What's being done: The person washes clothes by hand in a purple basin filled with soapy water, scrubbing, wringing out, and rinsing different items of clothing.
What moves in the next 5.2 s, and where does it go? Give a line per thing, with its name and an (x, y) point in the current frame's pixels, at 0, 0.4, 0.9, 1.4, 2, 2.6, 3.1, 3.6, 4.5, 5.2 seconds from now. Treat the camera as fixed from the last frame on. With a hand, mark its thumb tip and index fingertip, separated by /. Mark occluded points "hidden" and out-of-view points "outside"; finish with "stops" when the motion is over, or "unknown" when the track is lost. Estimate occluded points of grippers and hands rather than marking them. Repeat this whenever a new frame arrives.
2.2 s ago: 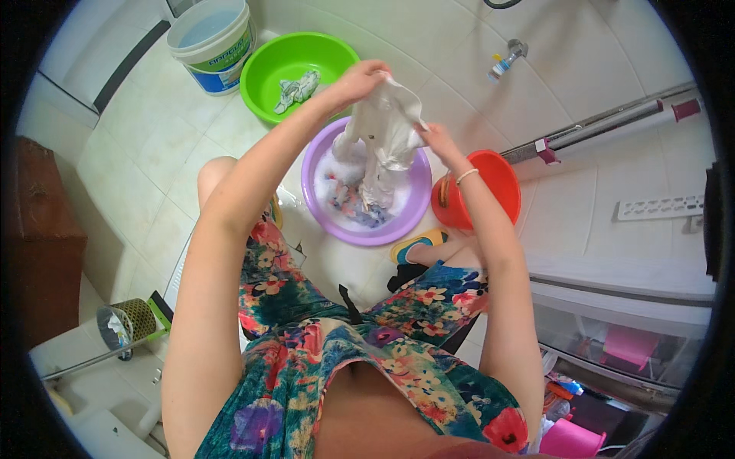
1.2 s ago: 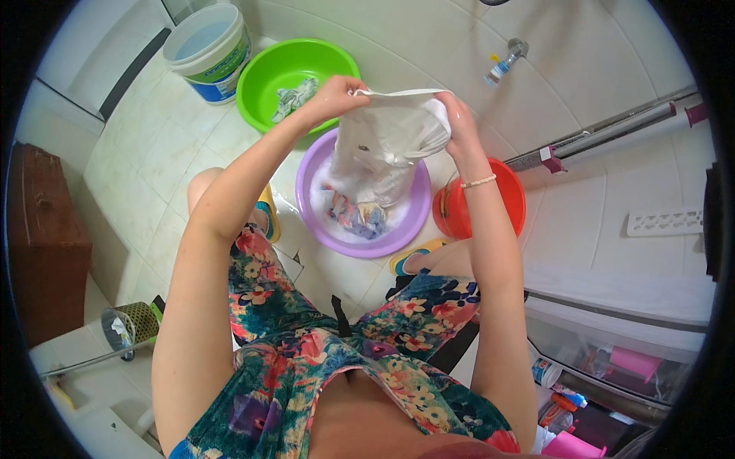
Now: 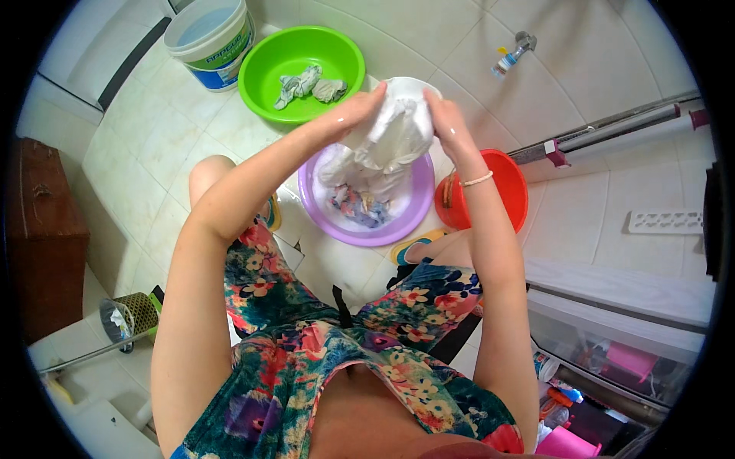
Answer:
small white trousers: (387, 138) (364, 152) (369, 124) (379, 131) (407, 124) (403, 130) (401, 122) (375, 140) (390, 157) (377, 161)
left hand: (387, 83)/(381, 100) (384, 104)/(393, 112) (373, 84)/(389, 95) (379, 99)/(390, 103) (375, 103)/(382, 100) (383, 132)/(389, 125) (373, 113)/(363, 107) (377, 86)/(380, 92) (396, 101)/(408, 110) (388, 100)/(397, 106)
right hand: (425, 95)/(417, 110) (373, 140)/(377, 126) (401, 115)/(409, 97) (424, 99)/(414, 103) (480, 90)/(463, 90) (471, 88)/(457, 97) (476, 91)/(463, 101) (405, 115)/(406, 115) (401, 85)/(404, 96) (396, 90)/(397, 101)

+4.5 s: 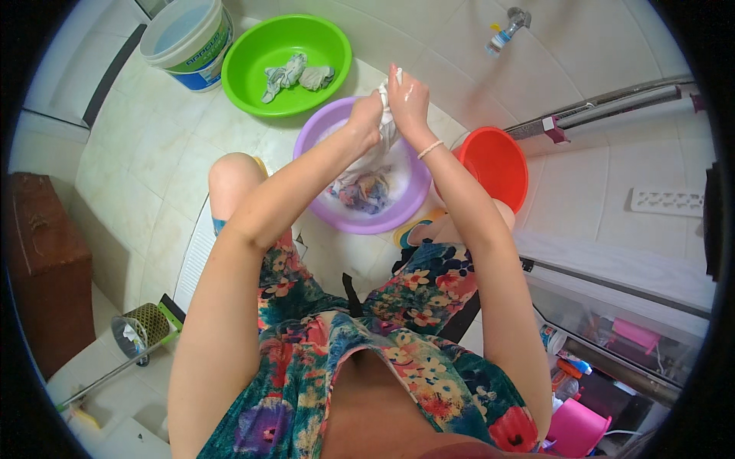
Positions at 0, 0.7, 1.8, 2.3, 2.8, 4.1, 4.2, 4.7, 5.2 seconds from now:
small white trousers: (379, 143) (366, 148) (345, 158) (367, 135) (354, 155) (352, 164) (355, 173) (352, 147) (356, 166)
left hand: (380, 86)/(393, 94) (372, 86)/(381, 91) (350, 88)/(358, 94) (368, 78)/(377, 91) (365, 82)/(380, 90) (344, 144)/(337, 141) (345, 149)/(339, 148) (347, 136)/(353, 139) (346, 132)/(347, 141)
right hand: (383, 70)/(388, 81) (380, 76)/(381, 86) (345, 95)/(348, 102) (389, 77)/(386, 94) (358, 93)/(364, 95) (355, 142)/(364, 138) (359, 149)/(367, 152) (340, 139)/(347, 140) (363, 136)/(367, 141)

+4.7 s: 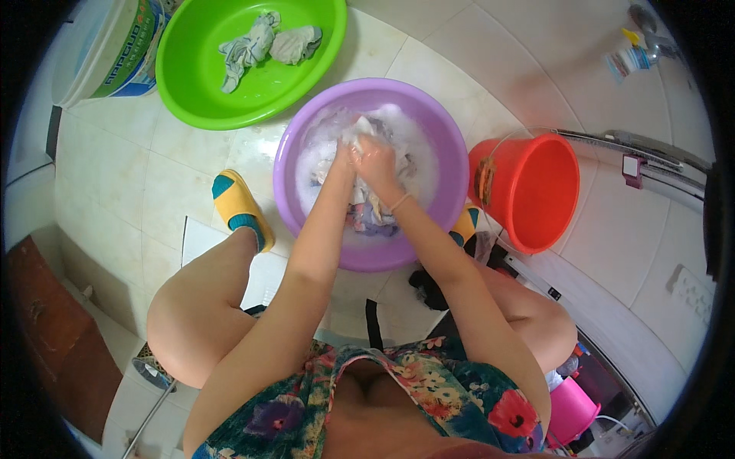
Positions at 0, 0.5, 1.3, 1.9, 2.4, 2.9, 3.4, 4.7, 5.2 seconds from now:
small white trousers: (365, 143) (372, 167) (373, 165) (351, 137) (376, 149) (414, 124) (342, 154) (357, 167) (353, 161)
left hand: (357, 123)/(365, 124) (356, 121)/(357, 129) (355, 124)/(362, 136) (331, 118)/(348, 119) (356, 96)/(369, 108) (335, 111)/(353, 136) (371, 149)/(375, 177) (356, 159)/(348, 171) (340, 139)/(354, 144)
right hand: (348, 143)/(359, 142) (381, 125)/(385, 130) (386, 120)/(390, 131) (335, 145)/(339, 143) (386, 131)/(388, 111) (465, 105)/(466, 70) (383, 150)/(396, 139) (379, 170)/(386, 159) (363, 147)/(363, 138)

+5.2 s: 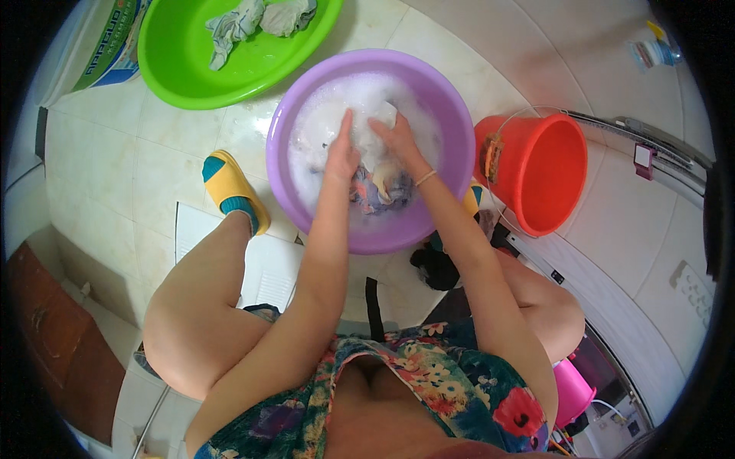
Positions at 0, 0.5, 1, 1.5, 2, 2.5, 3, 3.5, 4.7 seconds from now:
small white trousers: (362, 135) (375, 124) (353, 133) (363, 133) (344, 139) (365, 146) (350, 124) (382, 142) (359, 167)
left hand: (348, 113)/(363, 118) (359, 115)/(371, 111) (347, 116)/(360, 110) (347, 118)/(355, 114) (346, 120)/(361, 113) (350, 128)/(348, 132) (347, 118)/(368, 114) (363, 122)/(361, 125) (341, 127)/(367, 125)
right hand: (373, 122)/(373, 112) (398, 101)/(409, 91) (355, 140)/(355, 135) (374, 112)/(384, 105) (343, 168)/(339, 149) (377, 135)/(375, 121) (347, 164)/(352, 156) (389, 115)/(389, 105) (349, 190)/(346, 176)

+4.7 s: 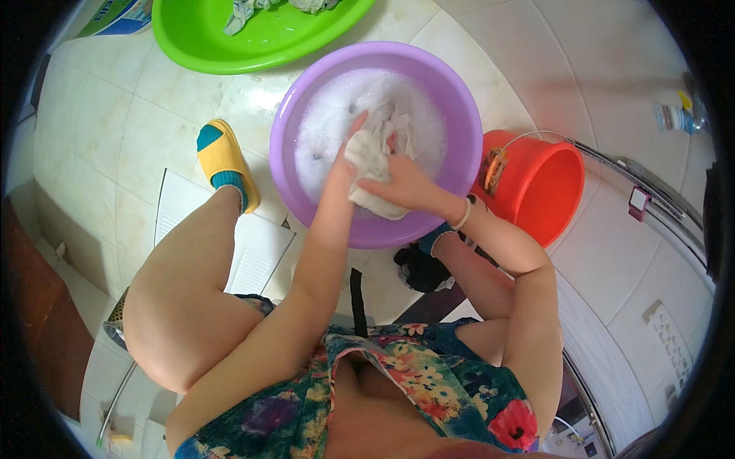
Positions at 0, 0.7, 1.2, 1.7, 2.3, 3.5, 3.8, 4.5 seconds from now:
small white trousers: (374, 158) (389, 145) (399, 135) (394, 130) (382, 146) (371, 133) (390, 133) (371, 121)
left hand: (361, 115)/(387, 118) (367, 110)/(352, 106) (398, 125)/(402, 107) (374, 108)/(367, 96) (370, 152)/(365, 147) (370, 110)/(384, 104) (372, 114)/(377, 107) (366, 113)/(376, 106)
right hand: (365, 180)/(362, 165) (395, 114)/(404, 100) (433, 101)/(407, 107) (414, 94)/(402, 94) (415, 109)/(419, 95) (373, 144)/(374, 135) (405, 97)/(411, 93) (365, 144)/(367, 134)

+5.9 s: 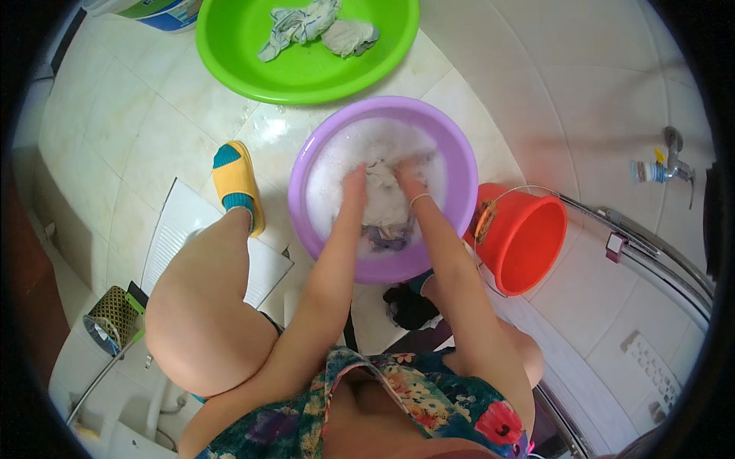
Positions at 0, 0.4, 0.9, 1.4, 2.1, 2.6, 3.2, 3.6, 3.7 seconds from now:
small white trousers: (382, 193) (363, 169) (380, 195) (350, 168) (359, 173) (358, 191) (355, 171) (364, 170) (374, 169)
left hand: (352, 161)/(350, 161) (346, 154)/(372, 148) (356, 161)/(361, 159) (356, 159)/(368, 155) (353, 153)/(370, 149) (343, 163)/(346, 160) (357, 157)/(371, 156) (339, 142)/(333, 153) (356, 139)/(342, 144)
right hand: (380, 162)/(388, 159) (357, 191)/(362, 184) (387, 163)/(394, 158) (360, 172)/(370, 171) (363, 193)/(370, 185) (374, 169)/(382, 163) (355, 187)/(363, 186) (378, 131)/(382, 130) (385, 130)/(390, 130)

